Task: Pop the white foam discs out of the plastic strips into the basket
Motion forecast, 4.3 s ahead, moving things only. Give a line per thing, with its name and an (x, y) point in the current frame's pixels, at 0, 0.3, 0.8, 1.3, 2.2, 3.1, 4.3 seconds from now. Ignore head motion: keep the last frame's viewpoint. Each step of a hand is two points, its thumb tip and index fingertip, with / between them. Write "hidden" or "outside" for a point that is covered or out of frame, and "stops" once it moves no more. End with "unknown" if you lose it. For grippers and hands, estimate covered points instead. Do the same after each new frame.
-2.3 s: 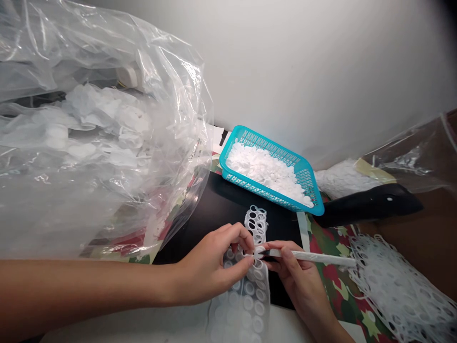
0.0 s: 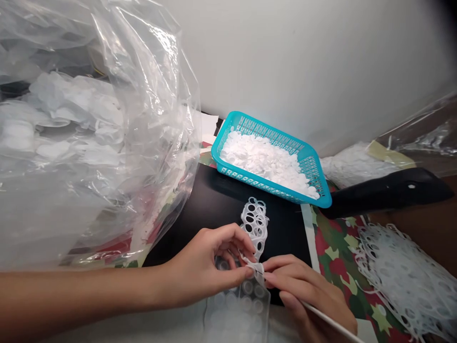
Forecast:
long white-handled craft knife: (316, 311) (317, 309) (327, 306) (320, 310) (304, 315) (338, 322) (310, 304)
left hand: (256, 275)/(252, 260) (254, 271)/(254, 270) (252, 269)/(262, 275) (252, 273)/(265, 276) (251, 277)/(271, 264) (246, 271)/(267, 249) (248, 270)/(252, 252)
right hand: (282, 295)/(269, 282) (281, 288)/(267, 280) (292, 286)/(281, 279) (288, 287)/(270, 280) (266, 285)/(249, 281) (277, 288)/(264, 297) (279, 265)/(297, 283)

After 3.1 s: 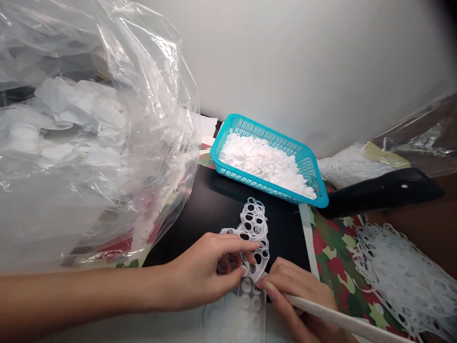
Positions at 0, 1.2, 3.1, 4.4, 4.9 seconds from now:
translucent perforated plastic strip: (246, 283) (248, 278) hidden (236, 266) (247, 272)
long white-handled craft knife: (332, 316) (306, 301) (327, 308) (286, 334) (347, 333)
left hand: (244, 269)/(264, 248) (246, 268)/(250, 251) unknown
right hand: (274, 285)/(261, 295) (276, 263)/(293, 280) (266, 287)/(255, 275) (244, 270)/(235, 265) (292, 247)/(288, 244)

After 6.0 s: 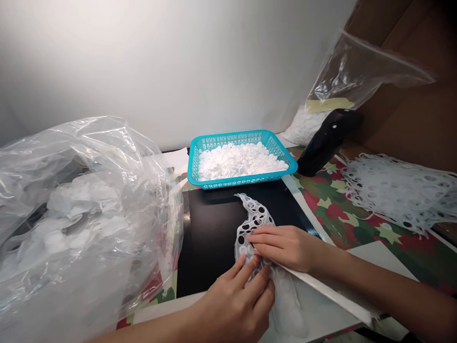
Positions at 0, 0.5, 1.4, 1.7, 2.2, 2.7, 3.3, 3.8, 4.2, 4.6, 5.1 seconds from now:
translucent perforated plastic strip: (257, 257) (261, 252) (262, 252) (260, 249) (256, 249) (256, 247) (254, 252) (254, 247) stops
long white-handled craft knife: (314, 283) (329, 251) (317, 212) (312, 211) (304, 231) (306, 234) (316, 268) (314, 224) (332, 213) (322, 253) (318, 250)
small white foam disc: hidden hidden hidden hidden hidden hidden hidden (255, 225) (266, 198) hidden hidden
left hand: (267, 304)/(272, 285) (267, 304)/(273, 285) (266, 298)/(274, 281) (266, 296)/(274, 279) (264, 291)/(268, 267) (266, 293)/(271, 267) (266, 294)/(270, 268) (265, 293)/(270, 269) (264, 293)/(271, 269) (264, 293)/(270, 268) (265, 294)/(269, 265)
right hand: (263, 252)/(256, 253) (275, 217)/(268, 220) (287, 236)/(288, 240) (277, 230)/(279, 233) (268, 246)/(262, 248) (269, 249)/(263, 251) (266, 250)/(253, 255) (265, 226)/(254, 225) (280, 201)/(268, 201) (274, 245)/(262, 248) (273, 248)/(265, 252)

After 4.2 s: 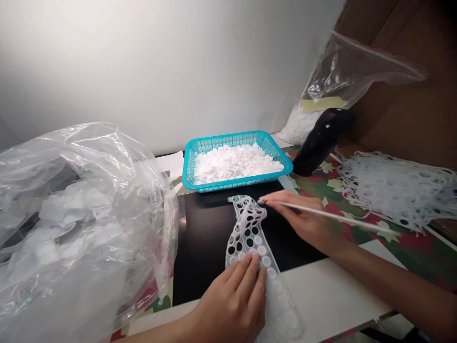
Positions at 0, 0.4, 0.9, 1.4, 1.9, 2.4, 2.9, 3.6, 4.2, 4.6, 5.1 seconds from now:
long white-handled craft knife: (327, 215) (318, 255) (315, 253) (314, 267) (306, 215) (334, 190) (306, 233) (303, 224) (299, 215) (298, 209) (314, 188)
small white foam disc: hidden hidden hidden hidden (255, 223) (270, 198) hidden hidden hidden hidden hidden
small white foam disc: hidden hidden hidden hidden hidden hidden hidden hidden hidden (261, 227) (283, 220)
right hand: (276, 203)/(263, 204) (270, 249)/(258, 252) (269, 252)/(262, 256) (267, 244)/(257, 250) (261, 220)/(256, 224) (278, 200)/(271, 201) (265, 235)/(256, 236) (263, 234)/(258, 236) (264, 231)/(262, 237) (267, 227)/(264, 233) (292, 215)/(289, 218)

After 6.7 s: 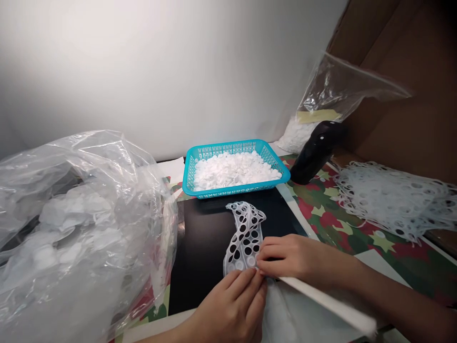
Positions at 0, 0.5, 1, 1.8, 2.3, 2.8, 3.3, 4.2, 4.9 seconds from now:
long white-handled craft knife: (318, 297) (323, 298) (322, 297) (317, 284) (328, 292) (318, 287) (317, 279) (309, 289) (305, 281)
left hand: (261, 309)/(268, 286) (260, 311)/(268, 286) (263, 313)/(268, 288) (263, 313)/(269, 288) (261, 314)/(269, 288) (260, 315)/(269, 291) (260, 316)/(269, 289) (261, 316)/(269, 292) (263, 324)/(271, 302)
right hand: (268, 267)/(268, 278) (271, 248)/(256, 251) (265, 271)/(254, 276) (265, 275)/(255, 279) (267, 243)/(253, 241) (260, 271)/(253, 274) (261, 267)/(251, 269) (254, 278)/(241, 279) (255, 280)/(243, 281)

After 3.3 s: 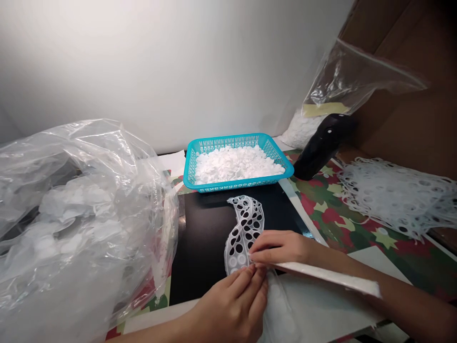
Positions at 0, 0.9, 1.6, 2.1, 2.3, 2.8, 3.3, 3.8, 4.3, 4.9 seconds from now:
long white-handled craft knife: (318, 273) (310, 283) (306, 275) (310, 298) (298, 261) (308, 288) (333, 229) (299, 286) (298, 280) (323, 230)
small white foam disc: hidden hidden hidden hidden hidden (240, 258) (262, 196) hidden hidden hidden
small white foam disc: hidden hidden hidden hidden hidden hidden (233, 258) (233, 259) (233, 261) (263, 189)
left hand: (260, 307)/(269, 282) (260, 308)/(269, 285) (262, 315)/(271, 295) (263, 315)/(271, 294) (262, 314)/(270, 292) (262, 316)/(270, 295) (263, 317)/(270, 294) (262, 315)/(269, 294) (263, 316)/(270, 294) (263, 320)/(271, 294)
right hand: (262, 261)/(251, 263) (254, 271)/(242, 272) (255, 274)/(244, 274) (251, 267)/(237, 264) (250, 260)/(240, 263) (252, 268)/(239, 268) (271, 213)/(258, 210) (245, 273)/(232, 273) (248, 276)/(235, 275) (271, 203)/(258, 196)

